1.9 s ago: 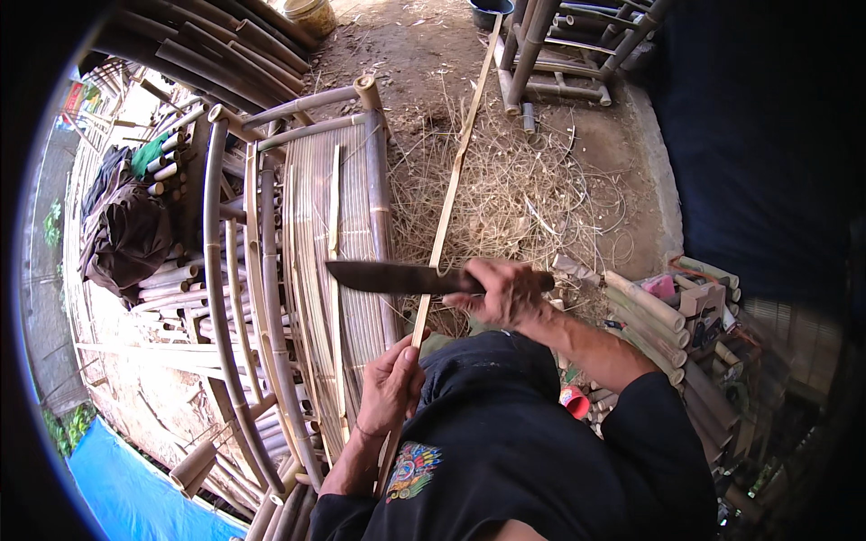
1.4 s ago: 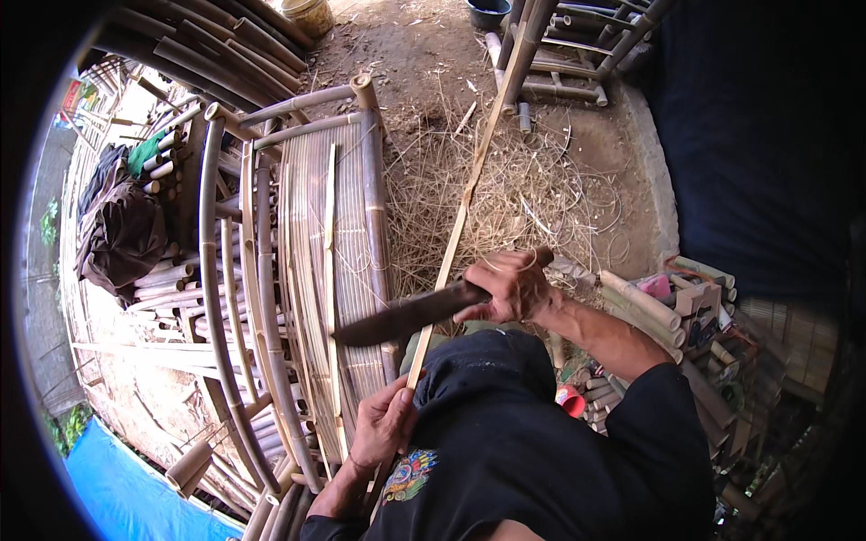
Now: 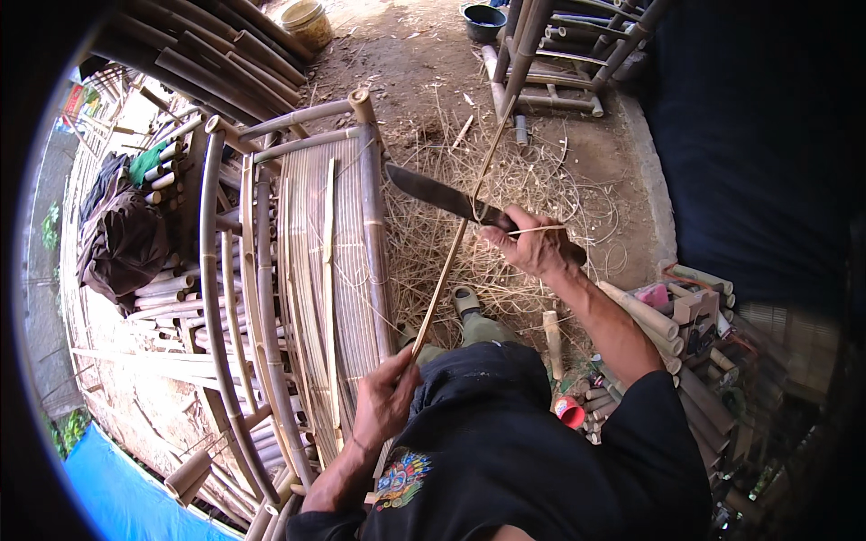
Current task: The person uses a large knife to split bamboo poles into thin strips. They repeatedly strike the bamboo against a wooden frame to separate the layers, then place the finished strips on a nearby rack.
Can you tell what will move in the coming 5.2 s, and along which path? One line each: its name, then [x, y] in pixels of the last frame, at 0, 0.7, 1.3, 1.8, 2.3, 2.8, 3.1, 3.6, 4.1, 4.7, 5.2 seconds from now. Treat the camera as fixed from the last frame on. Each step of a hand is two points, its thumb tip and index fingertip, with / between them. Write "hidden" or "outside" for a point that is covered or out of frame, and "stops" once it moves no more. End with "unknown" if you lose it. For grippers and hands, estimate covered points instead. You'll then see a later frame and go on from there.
large knife with wooden handle: [467, 207] [423, 293] [577, 153] [629, 182] [608, 201] [468, 205] [548, 183] [486, 171] [358, 324] [416, 204] [448, 217]
long thin bamboo strip: [453, 250] [469, 208] [495, 275] [508, 280] [241, 151] [332, 215] [388, 254] [420, 276] [346, 277] [384, 280] [406, 298]
left hand: [413, 370]/[414, 351] [420, 321]/[434, 306] [398, 413]/[411, 395] [382, 408]/[382, 403] [202, 296]/[207, 295] unknown
right hand: [484, 233]/[512, 230] [446, 318]/[477, 292] [586, 188]/[591, 202] [603, 178]/[601, 184] [595, 183]/[590, 189] [463, 218]/[436, 211] [527, 165]/[516, 174] [469, 161]/[475, 174] [374, 341]/[398, 314] [423, 217]/[459, 213] [469, 206]/[492, 186]

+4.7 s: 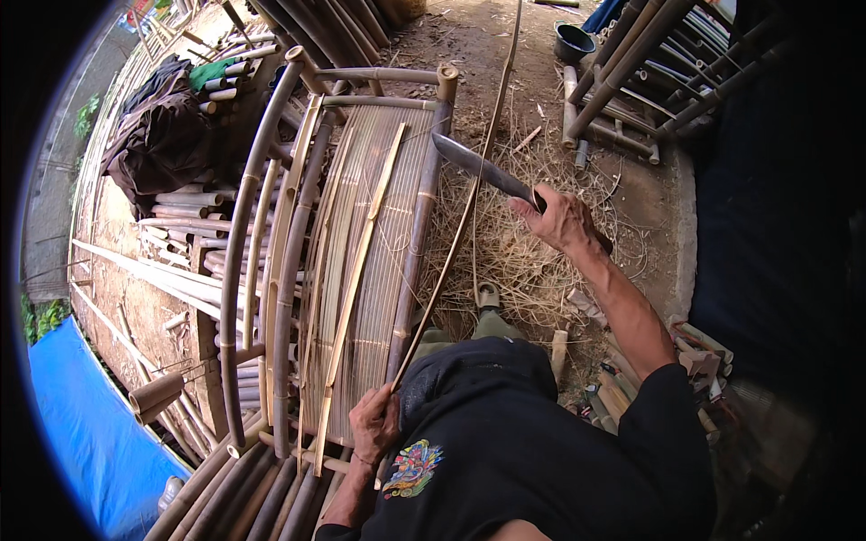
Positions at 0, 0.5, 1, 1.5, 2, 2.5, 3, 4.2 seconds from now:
large knife with wooden handle: [509, 185] [532, 207] [485, 239] [462, 231] [592, 144] [657, 139] [444, 299] [477, 278]
long thin bamboo strip: [455, 246] [460, 273] [446, 215] [455, 212] [483, 256] [525, 269] [472, 233] [495, 233]
left hand: [393, 400]/[394, 389] [358, 418]/[358, 420] [415, 307]/[423, 297] [421, 307]/[434, 300] [362, 421]/[378, 417] [365, 424]/[379, 418] [432, 310]/[441, 317] [430, 350]/[443, 340]
right hand: [515, 198]/[542, 207] [557, 203]/[575, 193] [498, 261]/[516, 259] [471, 261]/[501, 254] [596, 170]/[607, 182] [638, 151]/[640, 170] [463, 312]/[489, 287] [498, 294]/[525, 276]

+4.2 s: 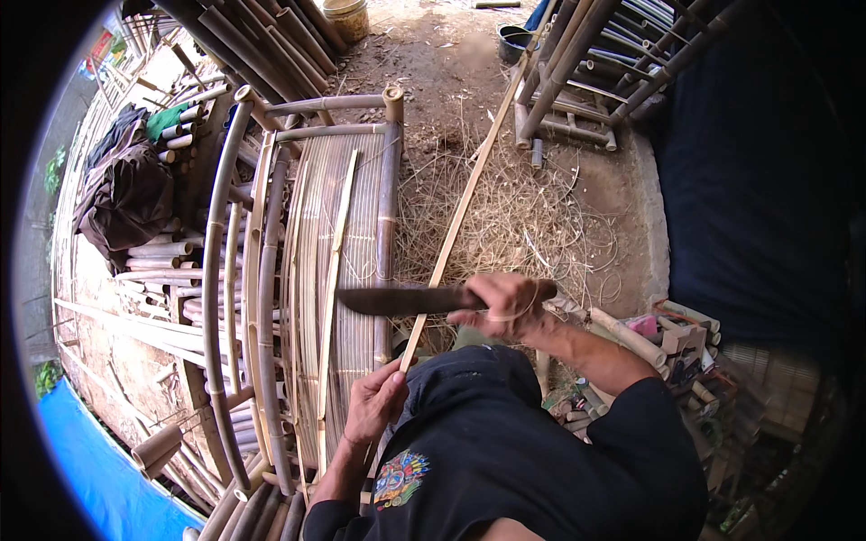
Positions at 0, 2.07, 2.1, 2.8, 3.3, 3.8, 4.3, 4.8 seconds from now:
large knife with wooden handle: [433, 300] [470, 189] [488, 164] [475, 197] [590, 162] [533, 198] [438, 254] [460, 234]
long thin bamboo strip: [445, 253] [437, 256] [438, 259] [436, 269] [288, 284] [436, 266] [428, 260] [445, 260]
left hand: [399, 376]/[412, 364] [412, 343]/[420, 357] [412, 348]/[419, 362] [425, 355]/[427, 350] [304, 354]/[310, 358] [411, 333]/[426, 329] [421, 316]/[422, 307] [425, 340]/[425, 328]
right hand: [455, 313]/[481, 291] [474, 217]/[498, 215] [482, 209]/[504, 211] [459, 223]/[462, 232] [594, 184]/[597, 187] [547, 222]/[551, 229] [448, 283]/[477, 270] [466, 268]/[490, 257]

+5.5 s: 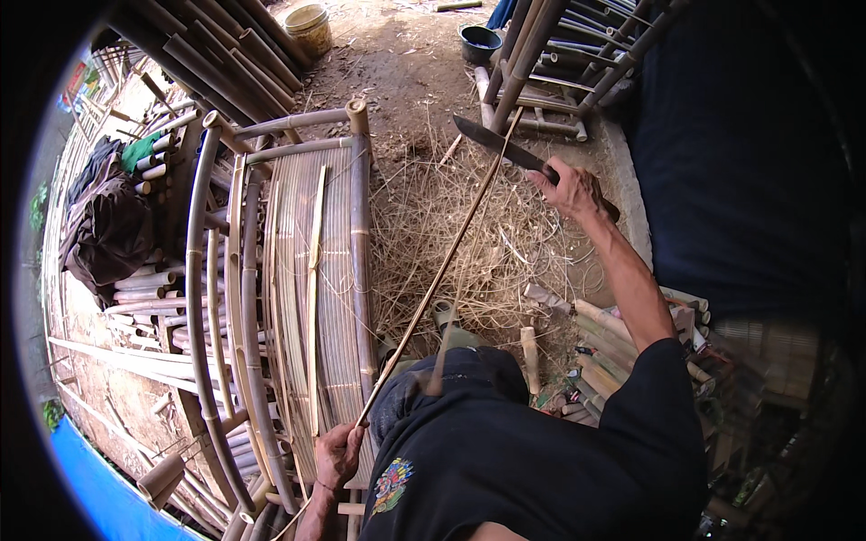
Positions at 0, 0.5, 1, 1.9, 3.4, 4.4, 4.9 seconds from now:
large knife with wooden handle: [525, 158] [461, 200] [435, 249] [638, 153] [572, 159] [575, 142] [555, 143]
long thin bamboo strip: [440, 275] [411, 248] [431, 237] [441, 260] [457, 284] [475, 272] [227, 346]
left hand: [359, 428]/[363, 426] [379, 346]/[387, 336] [409, 326]/[412, 314] [342, 443]/[354, 434] [365, 440]/[382, 426] [373, 442]/[388, 436] [222, 430]/[225, 415]
right hand: [529, 174]/[552, 178] [485, 224]/[498, 229] [441, 279]/[462, 263] [614, 128]/[612, 149] [572, 175]/[585, 183] [575, 161]/[581, 171] [561, 159]/[579, 183]

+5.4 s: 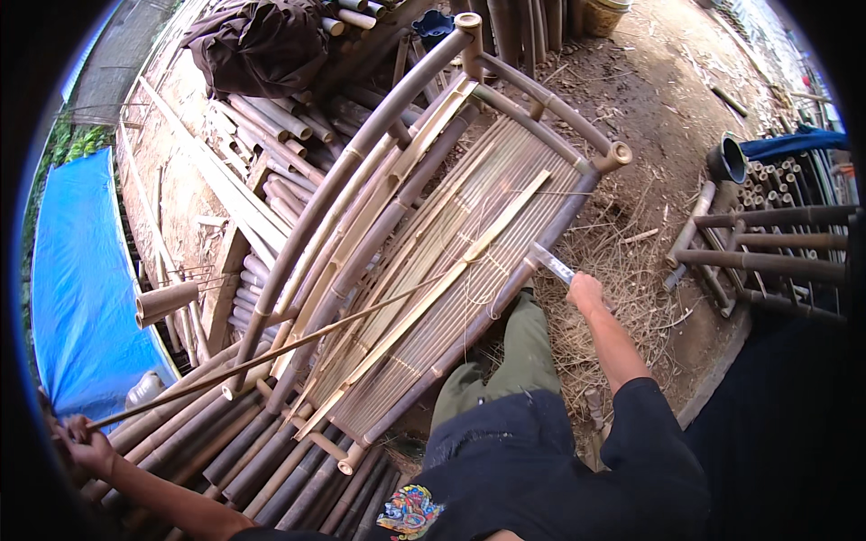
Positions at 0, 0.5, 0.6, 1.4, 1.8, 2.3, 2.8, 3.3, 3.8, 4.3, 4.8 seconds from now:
large knife with wooden handle: [558, 268] [487, 236] stops
long thin bamboo strip: [277, 352] [380, 327] [386, 325] [337, 376] [343, 409] [362, 364] [378, 268] [373, 337] [378, 265] [401, 242] [401, 247]
right hand: [570, 294]/[577, 279] [528, 271]/[528, 255] [540, 277]/[543, 259] [429, 395]/[416, 383] [340, 456]/[346, 447] [372, 409]/[369, 402] [470, 281]/[477, 274] [476, 313]/[506, 307] [434, 207]/[439, 193] [470, 159]/[472, 155] [467, 158]/[455, 146]

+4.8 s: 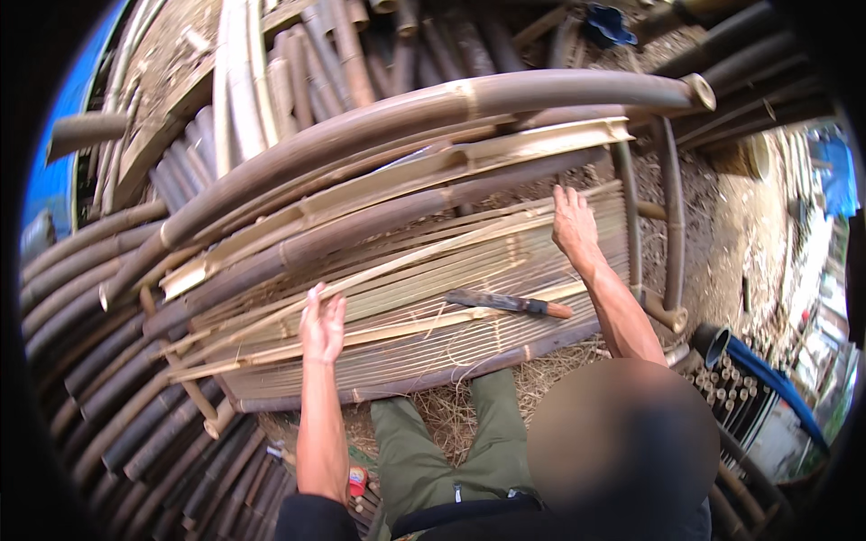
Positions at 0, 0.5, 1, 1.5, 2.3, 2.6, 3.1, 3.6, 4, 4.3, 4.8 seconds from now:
long thin bamboo strip: [406, 260] [446, 252] [446, 252] [446, 252] [446, 252] [446, 252] [446, 252] [446, 252] hidden hidden hidden
dark brown split bamboo pole: [359, 227] [304, 247] [370, 257] [542, 297] [657, 284] [661, 287] [661, 287] [662, 283] [698, 302] [673, 285] [671, 272]
split bamboo pole with pale inside: [372, 185] [372, 185] [372, 185] [372, 185] [402, 176] [413, 173] [543, 211] [555, 250] [561, 247] [607, 234] [679, 230]
left hand: [309, 293]/[322, 285] [278, 286]/[250, 274] [251, 323]/[243, 286] [454, 347]/[455, 303] [372, 223]/[354, 202] [345, 205]/[334, 201] [419, 316]/[389, 314] [305, 406]/[289, 342] [379, 377]/[370, 307] [576, 294]/[563, 243] [699, 242]/[690, 201]
right hand: [563, 212]/[560, 187] [392, 235]/[376, 201] [385, 256]/[374, 238] [592, 307]/[612, 262] [658, 317]/[658, 313] [495, 333]/[509, 326] [429, 326]/[404, 314] [564, 293]/[543, 275] [645, 336]/[653, 318] [582, 294]/[623, 299] [643, 279]/[658, 286]

